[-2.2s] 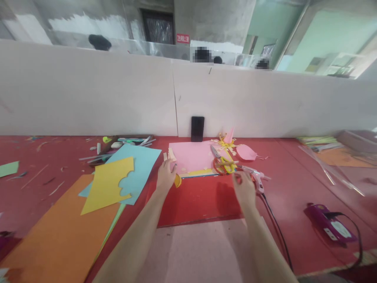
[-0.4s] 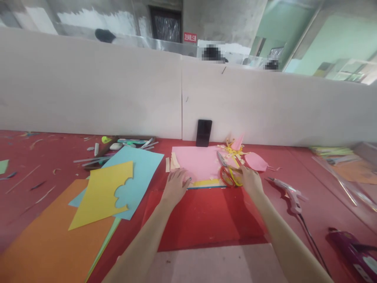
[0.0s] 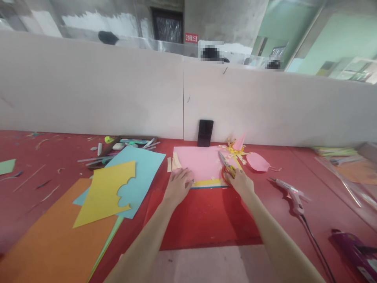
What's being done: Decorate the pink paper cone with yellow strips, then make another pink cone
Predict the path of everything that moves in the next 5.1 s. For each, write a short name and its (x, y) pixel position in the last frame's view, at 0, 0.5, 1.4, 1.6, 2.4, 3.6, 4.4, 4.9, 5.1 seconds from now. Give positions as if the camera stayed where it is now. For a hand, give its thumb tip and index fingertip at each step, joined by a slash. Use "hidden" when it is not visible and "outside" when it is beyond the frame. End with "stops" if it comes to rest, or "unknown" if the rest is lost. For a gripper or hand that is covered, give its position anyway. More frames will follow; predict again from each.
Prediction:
yellow-handled scissors: (230, 168) (245, 168) (255, 173) stops
left hand: (191, 181)/(192, 173) (189, 181)/(193, 173) (189, 180)/(191, 174) (186, 178)/(189, 173) (183, 175)/(181, 170) (174, 173)/(171, 168) (183, 175)/(184, 165) (181, 173)/(179, 162) (180, 172)/(177, 161)
right hand: (228, 174)/(234, 174) (247, 174)/(252, 176) (238, 176)/(237, 171) (227, 179)/(224, 173) (225, 179)/(223, 174) (217, 181)/(213, 176) (218, 180)/(214, 175) (215, 180)/(216, 168) (221, 178)/(222, 165)

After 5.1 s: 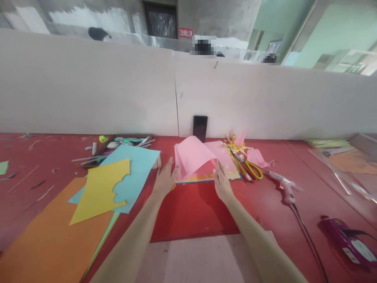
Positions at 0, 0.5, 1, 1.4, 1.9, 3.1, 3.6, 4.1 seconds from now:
pink paper sheet: (195, 155) (202, 157) (198, 162) (198, 161) (201, 161) (208, 176) (198, 189) (197, 182)
curved yellow paper scrap: (174, 186) (174, 186) (172, 183) (165, 167) hidden (126, 183) stops
left hand: (176, 168)/(172, 158) (174, 169)/(178, 165) (167, 170)/(173, 171) (153, 166)/(158, 163) (175, 173)/(177, 157) (200, 195)/(212, 191) (191, 218)/(205, 215) (198, 193)/(199, 180)

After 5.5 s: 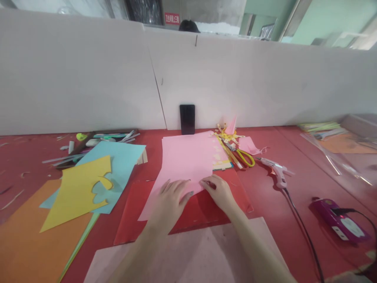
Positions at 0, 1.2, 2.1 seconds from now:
pink paper sheet: (180, 181) (183, 185) (179, 189)
left hand: (189, 194)/(190, 183) (176, 198)/(194, 194) (182, 194)/(194, 195)
right hand: (203, 183)/(201, 184) (219, 174)/(215, 173) (212, 181)/(208, 174)

